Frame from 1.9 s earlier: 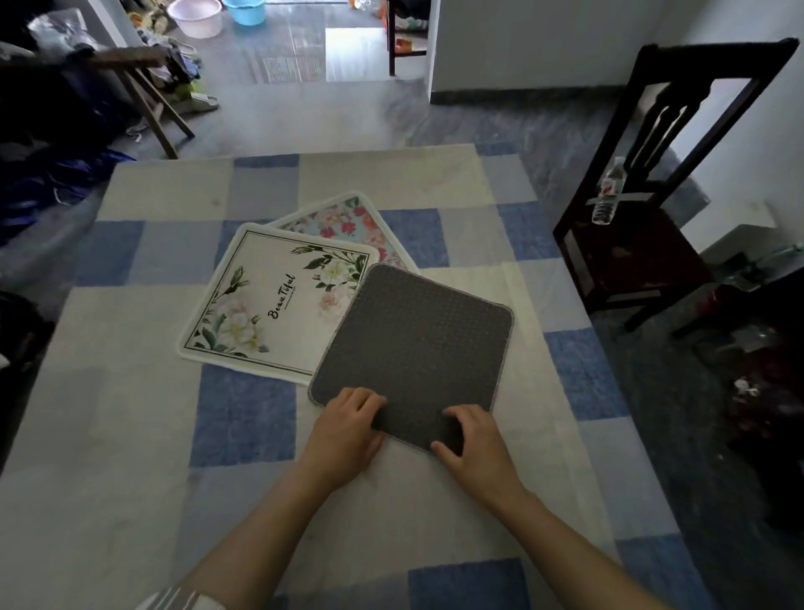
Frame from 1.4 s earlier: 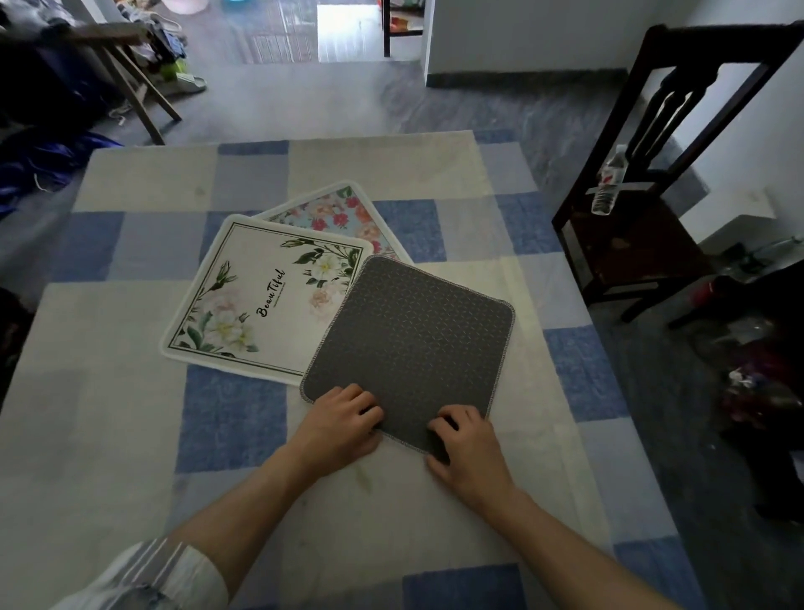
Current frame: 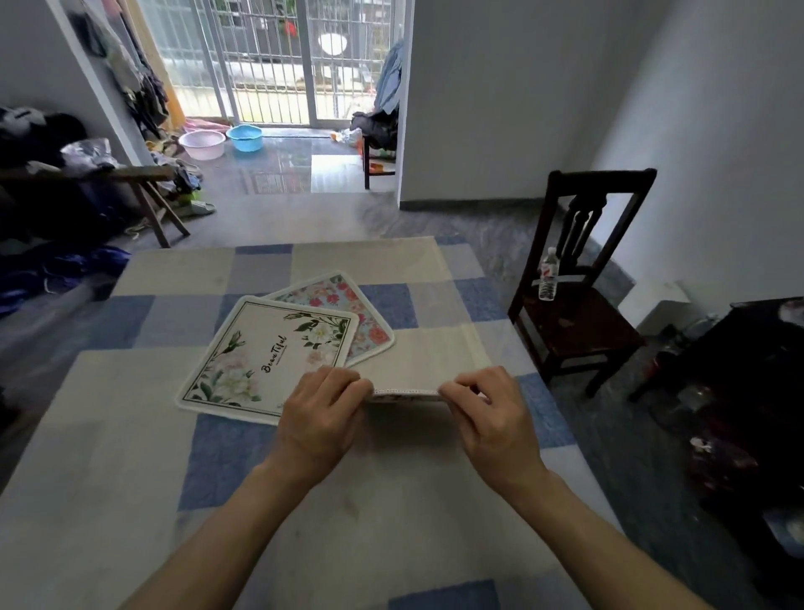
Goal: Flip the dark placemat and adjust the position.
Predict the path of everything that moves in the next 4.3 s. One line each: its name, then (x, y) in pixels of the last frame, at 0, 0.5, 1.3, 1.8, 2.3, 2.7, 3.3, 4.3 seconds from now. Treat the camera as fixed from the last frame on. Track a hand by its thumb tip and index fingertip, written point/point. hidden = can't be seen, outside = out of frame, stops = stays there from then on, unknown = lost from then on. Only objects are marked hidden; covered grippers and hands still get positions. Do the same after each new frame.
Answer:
wildflower placemat with dark gray backing: (400, 395) (409, 481) outside (349, 602) (361, 552) (372, 520) (380, 508) (366, 516)
left hand: (359, 392)/(362, 386) (381, 427)/(383, 414) outside (302, 561)/(317, 552) (338, 483)/(347, 475) (366, 440)/(371, 432) (353, 441)/(359, 424) (373, 593)/(376, 570)
right hand: (449, 389)/(450, 386) (507, 421)/(497, 407) outside (443, 564)/(433, 558) (442, 494)/(435, 486) (443, 449)/(436, 443) (437, 440)/(429, 421) (467, 596)/(456, 562)

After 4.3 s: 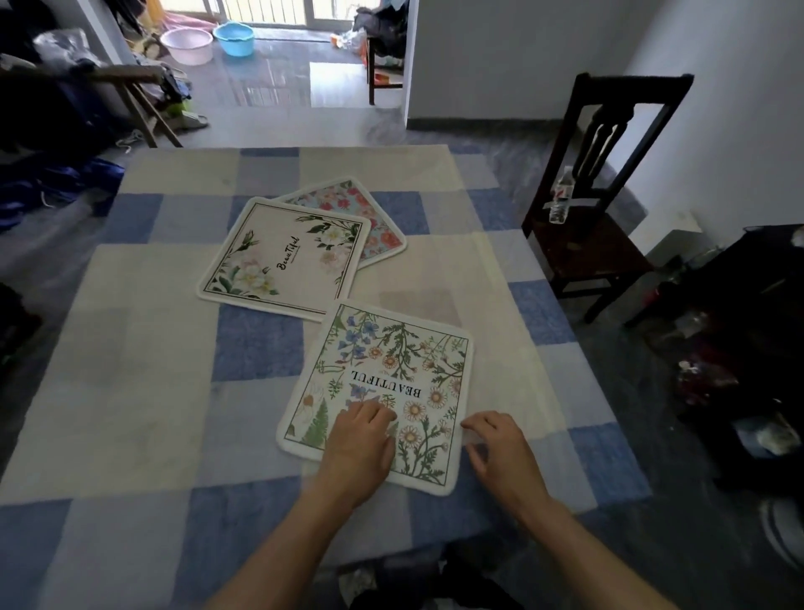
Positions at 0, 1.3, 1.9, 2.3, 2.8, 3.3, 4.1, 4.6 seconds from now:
wildflower placemat with dark gray backing: (382, 386) (400, 392) (374, 427) (336, 471) (323, 475) (339, 465) (337, 460) (317, 463)
left hand: (390, 441)/(393, 424) (438, 483)/(438, 476) (350, 554)/(351, 540) (235, 574)/(247, 550) (251, 556)/(252, 534) (375, 517)/(366, 506) (418, 533)/(416, 518) (368, 582)/(369, 560)
right hand: (471, 447)/(463, 422) (468, 431)/(467, 424) (415, 486)/(415, 482) (328, 558)/(332, 553) (339, 552)/(341, 535) (429, 503)/(419, 482) (426, 478)/(415, 469) (399, 490)/(393, 486)

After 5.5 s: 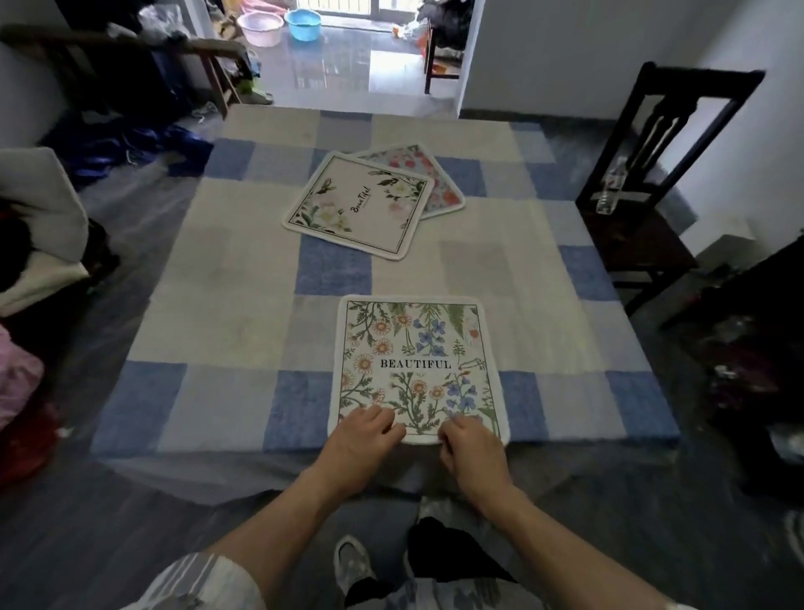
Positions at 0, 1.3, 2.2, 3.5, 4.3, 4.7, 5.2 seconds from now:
wildflower placemat with dark gray backing: (416, 365) (415, 378) (415, 383) (413, 345) stops
left hand: (378, 457)/(389, 440) (364, 307)/(361, 297) (352, 301)/(358, 294) (362, 298)/(363, 289) (376, 391)/(353, 354) (388, 420)/(364, 373) (366, 423)/(353, 375)
right hand: (446, 441)/(444, 439) (468, 323)/(469, 303) (473, 304)/(467, 295) (469, 307)/(469, 287) (458, 402)/(475, 358) (458, 410)/(481, 357) (449, 423)/(475, 372)

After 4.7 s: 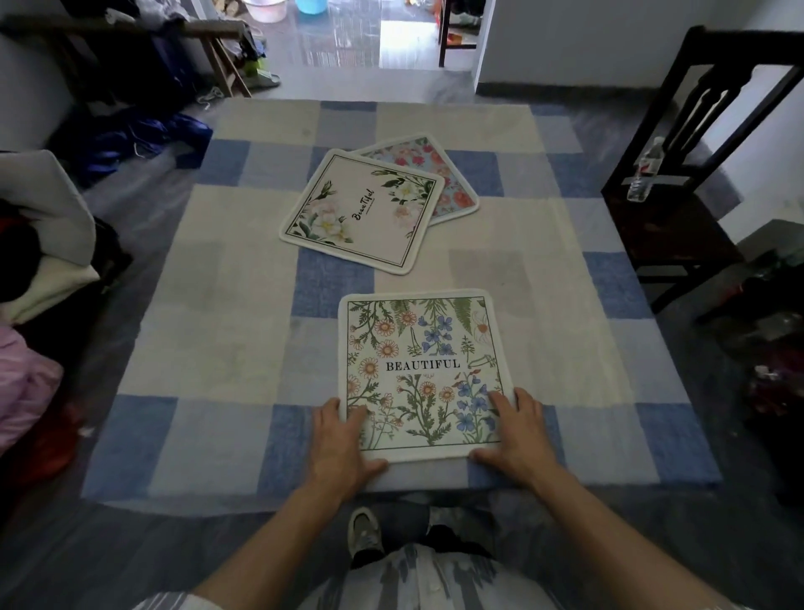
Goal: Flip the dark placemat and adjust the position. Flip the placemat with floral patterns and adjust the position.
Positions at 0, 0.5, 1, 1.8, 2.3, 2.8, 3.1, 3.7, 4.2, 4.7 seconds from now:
left hand: (389, 463)/(364, 408) (366, 466)/(352, 411) (367, 472)/(356, 423) (365, 416)/(349, 386) (353, 386)/(336, 356) (256, 457)/(240, 414) (19, 535)/(24, 479) outside outside outside
right hand: (467, 452)/(493, 389) (456, 465)/(486, 407) (459, 466)/(492, 412) (459, 432)/(497, 390) (486, 422)/(524, 372) (409, 485)/(448, 422) (210, 518)/(263, 455) outside/(3, 372) outside/(29, 213) (35, 150)/(81, 142)

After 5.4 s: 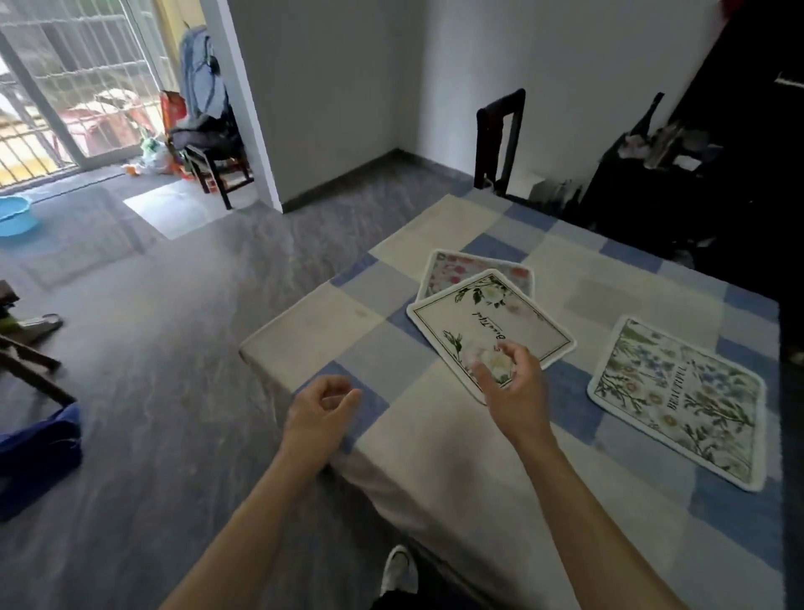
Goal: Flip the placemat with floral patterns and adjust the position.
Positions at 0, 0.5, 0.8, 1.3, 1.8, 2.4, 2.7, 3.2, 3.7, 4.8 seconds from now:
white placemat with roses and cursive lettering: (490, 330) (490, 330) (490, 330) (490, 330) (488, 327) (486, 325) (484, 323) (465, 333) (454, 383) (456, 389)
left hand: (355, 392)/(352, 385) (424, 323)/(422, 318) (430, 295)/(430, 292) (447, 304)/(447, 299) (446, 300)/(446, 290) (442, 288)/(447, 285) (439, 288)/(445, 283) (426, 291)/(435, 286) (427, 327)/(432, 325) (414, 361)/(415, 351)
right hand: (475, 360)/(497, 344) (519, 338)/(545, 332) (493, 327)/(519, 326) (498, 347)/(526, 347) (502, 353)/(523, 358) (521, 362)/(535, 352) (525, 358)/(529, 350) (506, 373)/(511, 361) (472, 445)/(480, 434) (512, 403)/(528, 391)

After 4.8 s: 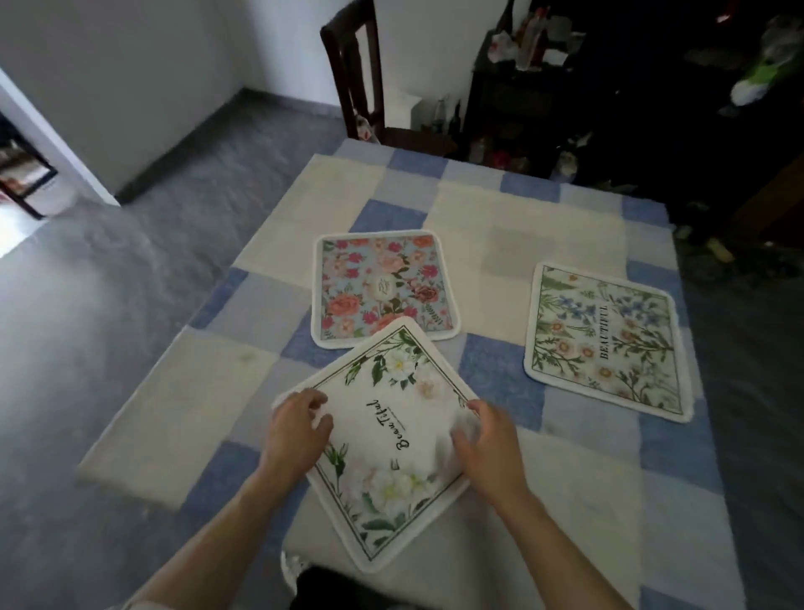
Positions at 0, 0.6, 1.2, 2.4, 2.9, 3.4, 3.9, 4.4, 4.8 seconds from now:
white placemat with roses and cursive lettering: (388, 426) (388, 429) (395, 434) (406, 457) (408, 457) (408, 453) (415, 457) (420, 462) (418, 464)
left hand: (328, 418)/(325, 402) (334, 461)/(309, 443) (338, 434)/(325, 410) (344, 447)/(335, 425) (341, 509)/(307, 478) (344, 496)/(311, 475) (347, 453)/(338, 419) (367, 420)/(370, 391) (365, 514)/(373, 483)
right hand: (455, 430)/(468, 406) (450, 429)/(463, 403) (458, 473)/(480, 453) (453, 448)/(470, 423) (432, 436)/(436, 396) (433, 431)/(443, 397) (457, 467)/(481, 437) (460, 514)/(494, 493) (443, 578)/(465, 535)

